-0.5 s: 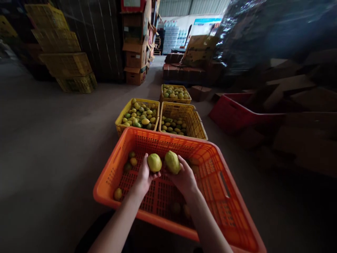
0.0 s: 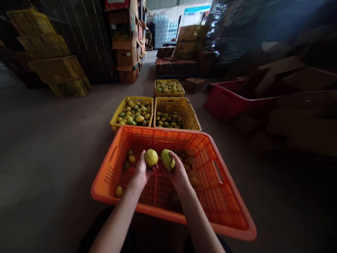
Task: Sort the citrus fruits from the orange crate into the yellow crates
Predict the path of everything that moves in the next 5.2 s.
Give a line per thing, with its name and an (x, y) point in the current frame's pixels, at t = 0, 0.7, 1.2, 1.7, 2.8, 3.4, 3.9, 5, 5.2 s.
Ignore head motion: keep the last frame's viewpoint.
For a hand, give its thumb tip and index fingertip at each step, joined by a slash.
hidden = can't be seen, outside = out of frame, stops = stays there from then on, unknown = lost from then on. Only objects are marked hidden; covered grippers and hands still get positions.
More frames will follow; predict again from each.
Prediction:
bumpy pear-shaped green lemon: (168, 160) (173, 165) (178, 164) (176, 163) (176, 157) (182, 154) (175, 155) (173, 160) (174, 161)
round yellow lemon: (151, 157) (158, 163) (158, 166) (156, 159) (156, 156) (159, 155) (158, 154) (155, 158) (153, 158)
left hand: (145, 150)/(153, 154) (155, 154)/(162, 155) (153, 154)/(161, 159) (152, 155)/(159, 155) (153, 151)/(155, 151) (166, 162)/(159, 148) (162, 157)/(157, 148) (153, 151)/(155, 152) (150, 150)/(156, 154)
right hand: (169, 152)/(166, 152) (174, 156)/(171, 155) (179, 154)/(176, 154) (178, 156)/(175, 156) (180, 154)/(178, 152) (174, 157)/(181, 149) (171, 159)/(179, 149) (175, 155)/(174, 154) (175, 152)/(172, 152)

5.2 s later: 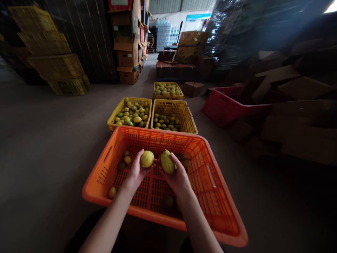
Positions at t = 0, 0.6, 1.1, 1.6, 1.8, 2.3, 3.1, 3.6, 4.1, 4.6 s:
bumpy pear-shaped green lemon: (167, 162) (168, 165) (169, 167) (169, 167) (169, 167) (166, 167) (168, 171) (164, 164) (169, 165) (168, 165)
round yellow lemon: (147, 159) (149, 161) (147, 161) (144, 159) (140, 158) (143, 158) (145, 166) (146, 159) stops
left hand: (144, 151)/(150, 154) (147, 152)/(149, 154) (144, 152)/(148, 154) (141, 152)/(147, 154) (140, 155)/(146, 154) (140, 151)/(147, 151) (145, 154)/(151, 160) (142, 154)/(147, 149) (140, 154)/(141, 150) (140, 155)/(141, 149)
right hand: (169, 154)/(166, 153) (171, 157)/(168, 157) (171, 159)/(168, 158) (172, 159)/(169, 160) (171, 158)/(169, 159) (168, 160)/(163, 158) (169, 157)/(165, 162) (169, 159)/(161, 156) (173, 159)/(169, 151) (175, 159)/(170, 151)

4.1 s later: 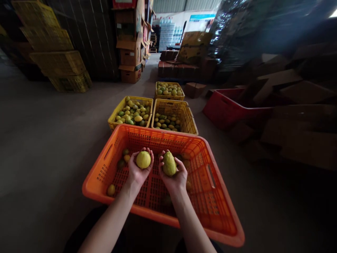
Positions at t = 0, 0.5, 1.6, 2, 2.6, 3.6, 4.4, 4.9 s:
left hand: (140, 153)/(142, 148) (140, 154)/(142, 147) (142, 154)/(144, 149) (143, 154)/(147, 150) (144, 153)/(148, 151) (145, 155)/(146, 154) (144, 156)/(149, 151) (142, 150)/(148, 148)
right hand: (173, 159)/(169, 151) (175, 159)/(171, 151) (173, 159)/(170, 151) (170, 159)/(168, 152) (170, 159)/(167, 156) (165, 157)/(163, 157) (166, 159)/(162, 153) (170, 157)/(167, 153)

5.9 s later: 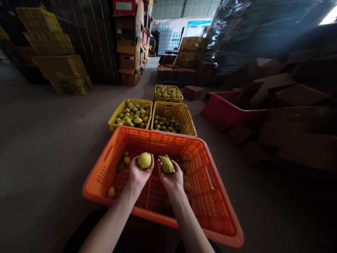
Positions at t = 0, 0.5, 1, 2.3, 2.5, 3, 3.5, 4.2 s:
left hand: (141, 157)/(143, 154) (143, 155)/(148, 153) (143, 159)/(146, 155) (142, 155)/(147, 155) (144, 158)/(149, 154) stops

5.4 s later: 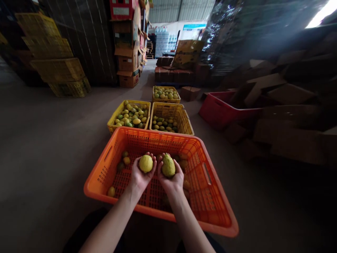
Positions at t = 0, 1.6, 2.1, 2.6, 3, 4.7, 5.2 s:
bumpy pear-shaped green lemon: (168, 165) (167, 164) (146, 152) hidden hidden hidden hidden
round yellow lemon: (146, 164) (143, 164) (139, 160) (137, 157) (149, 169) hidden hidden
left hand: (144, 158)/(147, 153) (140, 158)/(143, 151) (136, 155)/(138, 150) (133, 153)/(134, 148) (147, 163)/(151, 159) (133, 176)/(133, 179) (128, 182)/(126, 186)
right hand: (171, 160)/(169, 154) (168, 160)/(167, 154) (148, 147)/(144, 147) (150, 142)/(146, 143) (169, 155)/(167, 155) (161, 185)/(157, 181) (174, 169)/(174, 168)

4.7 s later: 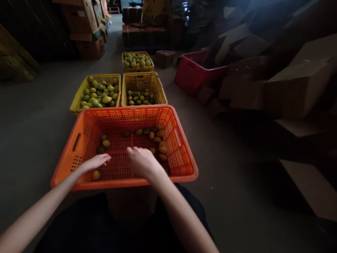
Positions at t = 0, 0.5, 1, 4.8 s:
left hand: (111, 157)/(111, 159) (107, 164)/(107, 168) (108, 164)/(107, 167) (115, 128)/(123, 131)
right hand: (131, 159)/(128, 156) (150, 139)/(150, 139) (151, 154)/(146, 151) unknown

